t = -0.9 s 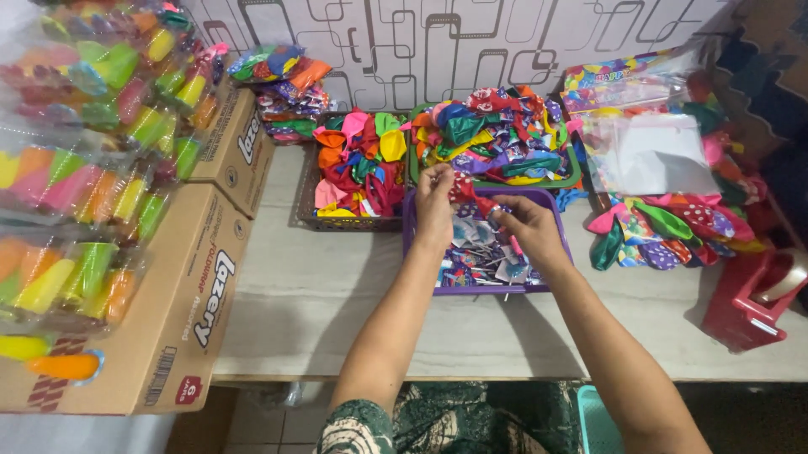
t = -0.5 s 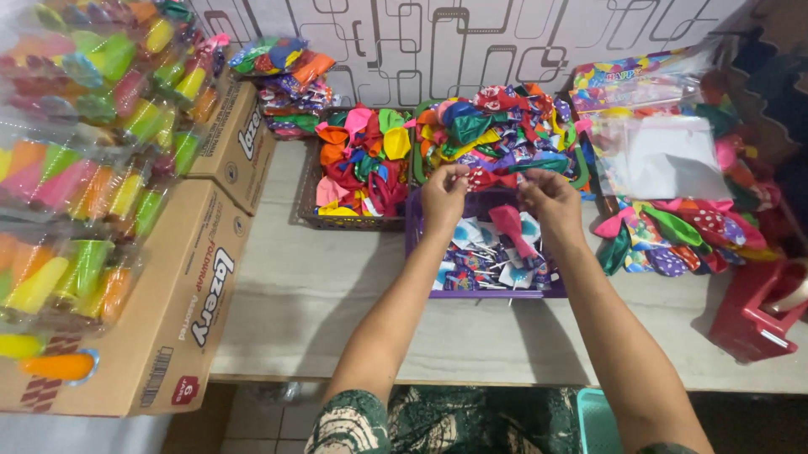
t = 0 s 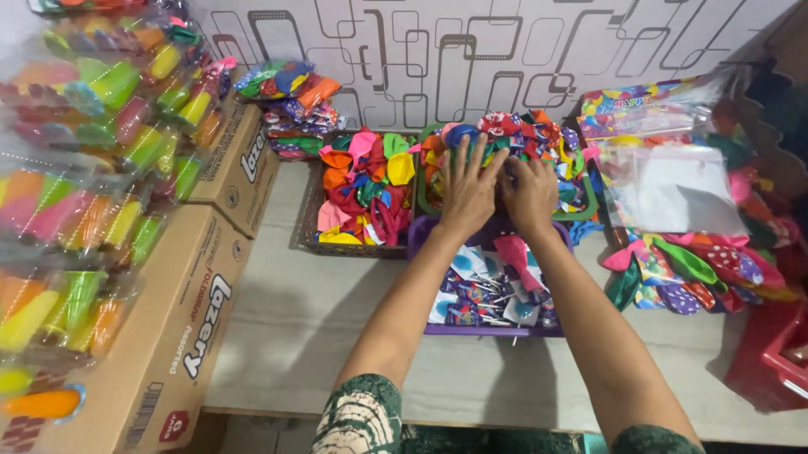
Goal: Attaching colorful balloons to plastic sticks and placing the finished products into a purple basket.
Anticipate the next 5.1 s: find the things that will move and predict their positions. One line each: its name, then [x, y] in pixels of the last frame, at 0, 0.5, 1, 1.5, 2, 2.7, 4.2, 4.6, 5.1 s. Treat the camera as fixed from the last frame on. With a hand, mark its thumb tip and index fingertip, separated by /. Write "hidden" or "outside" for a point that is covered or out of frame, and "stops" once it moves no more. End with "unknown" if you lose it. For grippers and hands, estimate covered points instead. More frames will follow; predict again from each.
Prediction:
yellow balloon: [400, 169] [400, 169] [400, 169] [400, 169] [400, 169] [400, 167] [460, 222] [442, 216] [464, 227]
white plastic stick with wrapper: hidden hidden hidden hidden hidden hidden hidden [469, 252] [488, 232]
left hand: [494, 179]/[506, 150] [488, 160]/[493, 134] [482, 164]/[488, 140] [487, 158]/[496, 130] [463, 180]/[473, 161] [389, 188]/[391, 170] [467, 237]/[459, 223] [453, 229]/[445, 212] [475, 236]/[471, 227]
right hand: [503, 174]/[507, 162] [499, 155]/[500, 132] [497, 158]/[499, 136] [506, 156]/[509, 126] [502, 174]/[505, 157] [492, 186]/[484, 174] [484, 223]/[483, 215] [464, 265]/[467, 240] [514, 252]/[500, 247]

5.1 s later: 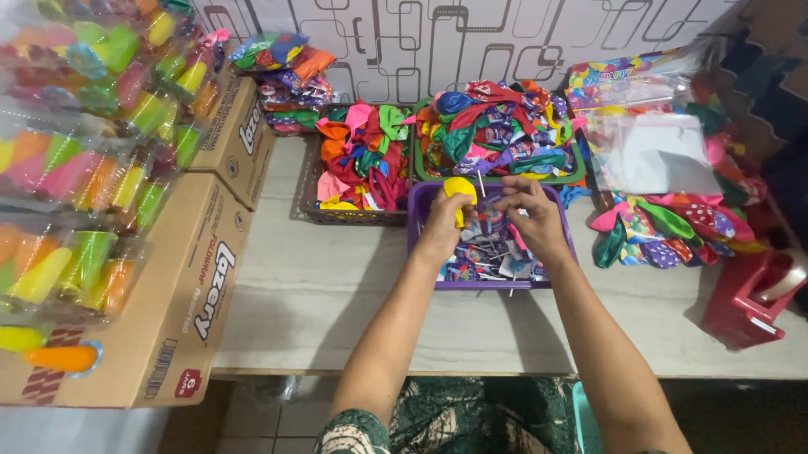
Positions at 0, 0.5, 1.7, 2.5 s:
yellow balloon: [460, 190] [453, 191] [465, 195] [455, 168]
left hand: [471, 198]/[467, 190] [475, 200]/[460, 187] [487, 213]/[471, 192] [470, 182]/[462, 166]
right hand: [508, 211]/[496, 205] [501, 204]/[496, 194] [493, 209]/[493, 202] [491, 227]/[488, 222]

